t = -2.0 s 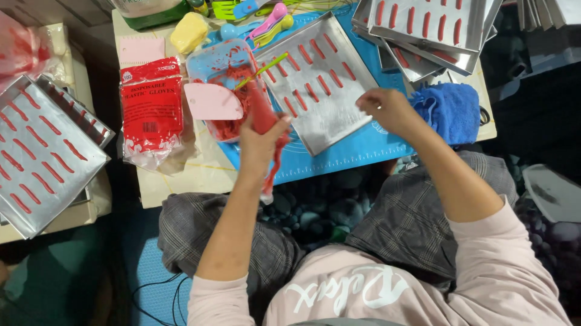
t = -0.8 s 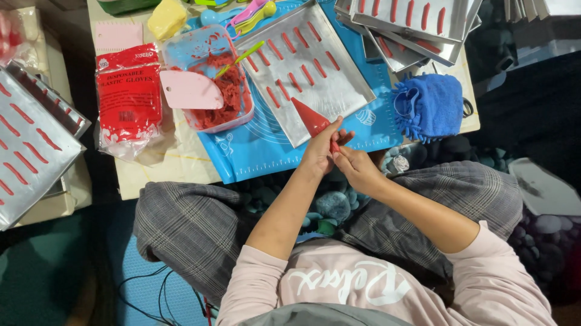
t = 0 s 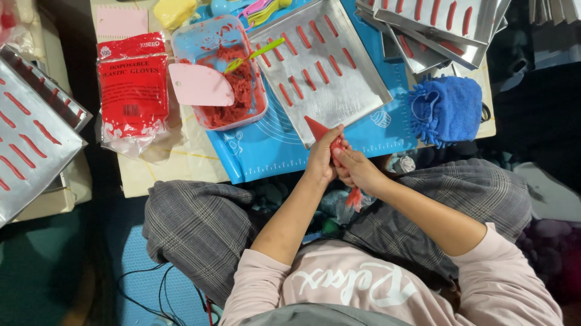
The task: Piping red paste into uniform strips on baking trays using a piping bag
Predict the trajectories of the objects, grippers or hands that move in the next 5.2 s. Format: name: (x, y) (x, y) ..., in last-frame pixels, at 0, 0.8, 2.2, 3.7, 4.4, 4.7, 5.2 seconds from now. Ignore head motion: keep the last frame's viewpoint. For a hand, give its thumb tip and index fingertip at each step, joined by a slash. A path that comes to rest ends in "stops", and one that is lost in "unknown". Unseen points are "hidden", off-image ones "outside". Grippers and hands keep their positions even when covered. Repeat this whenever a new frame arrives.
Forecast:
left hand: (342, 126)/(341, 136) (333, 123)/(331, 135) (329, 124)/(329, 134) (324, 127)/(328, 139) (326, 130)/(330, 143) stops
right hand: (338, 148)/(339, 164) (330, 144)/(334, 161) (329, 161)/(338, 159) (333, 162)/(340, 159) (334, 164)/(345, 163) stops

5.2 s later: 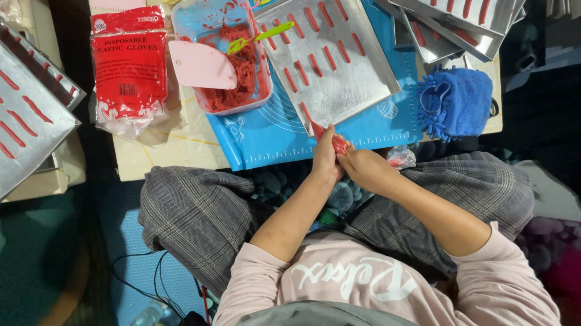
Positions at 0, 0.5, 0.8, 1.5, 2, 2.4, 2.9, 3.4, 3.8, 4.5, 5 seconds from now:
piping bag of red paste: (337, 142) (338, 143) (340, 141) (350, 137) (358, 131) (352, 126) (350, 124) (350, 125) (351, 127) (351, 129) (352, 132)
left hand: (329, 124)/(334, 137) (331, 125)/(336, 138) (335, 123)/(337, 136) (350, 119)/(354, 127) (358, 107)/(361, 119) (349, 100)/(354, 118) (348, 103)/(347, 119) (347, 104)/(346, 119) (346, 105)/(347, 120) (343, 107)/(347, 124) (345, 110)/(349, 127)
right hand: (339, 159)/(349, 156) (340, 159)/(350, 157) (339, 156)/(348, 155) (355, 136)/(360, 148) (360, 132)/(367, 151) (351, 129)/(356, 157) (348, 129)/(357, 158) (348, 130)/(356, 158) (348, 133)/(357, 161) (350, 138)/(360, 166) (353, 141)/(365, 170)

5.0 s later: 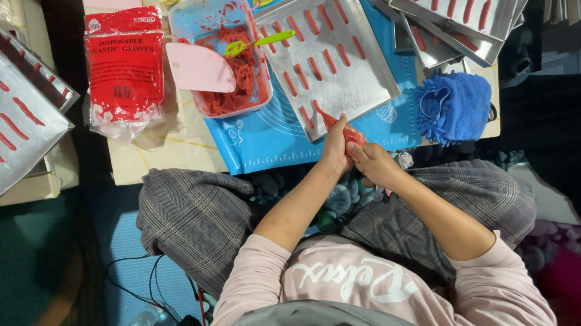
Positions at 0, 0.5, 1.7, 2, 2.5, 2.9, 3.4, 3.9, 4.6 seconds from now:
piping bag of red paste: (350, 134) (351, 137) (353, 141) (355, 142) (359, 138) (364, 135) (361, 126) (360, 123) (360, 122)
left hand: (342, 112)/(347, 130) (343, 115)/(347, 132) (348, 124)/(347, 135) (352, 126)/(350, 135) (356, 118)/(357, 129) (362, 116)/(367, 123) (359, 99)/(361, 116) (357, 95)/(359, 114) (354, 97)/(354, 111)
right hand: (350, 143)/(362, 173) (351, 143)/(363, 168) (354, 144)/(363, 166) (357, 141)/(364, 161) (364, 132)/(369, 150) (372, 127)/(378, 146) (370, 123)/(373, 146) (368, 119)/(371, 142) (365, 121)/(368, 142)

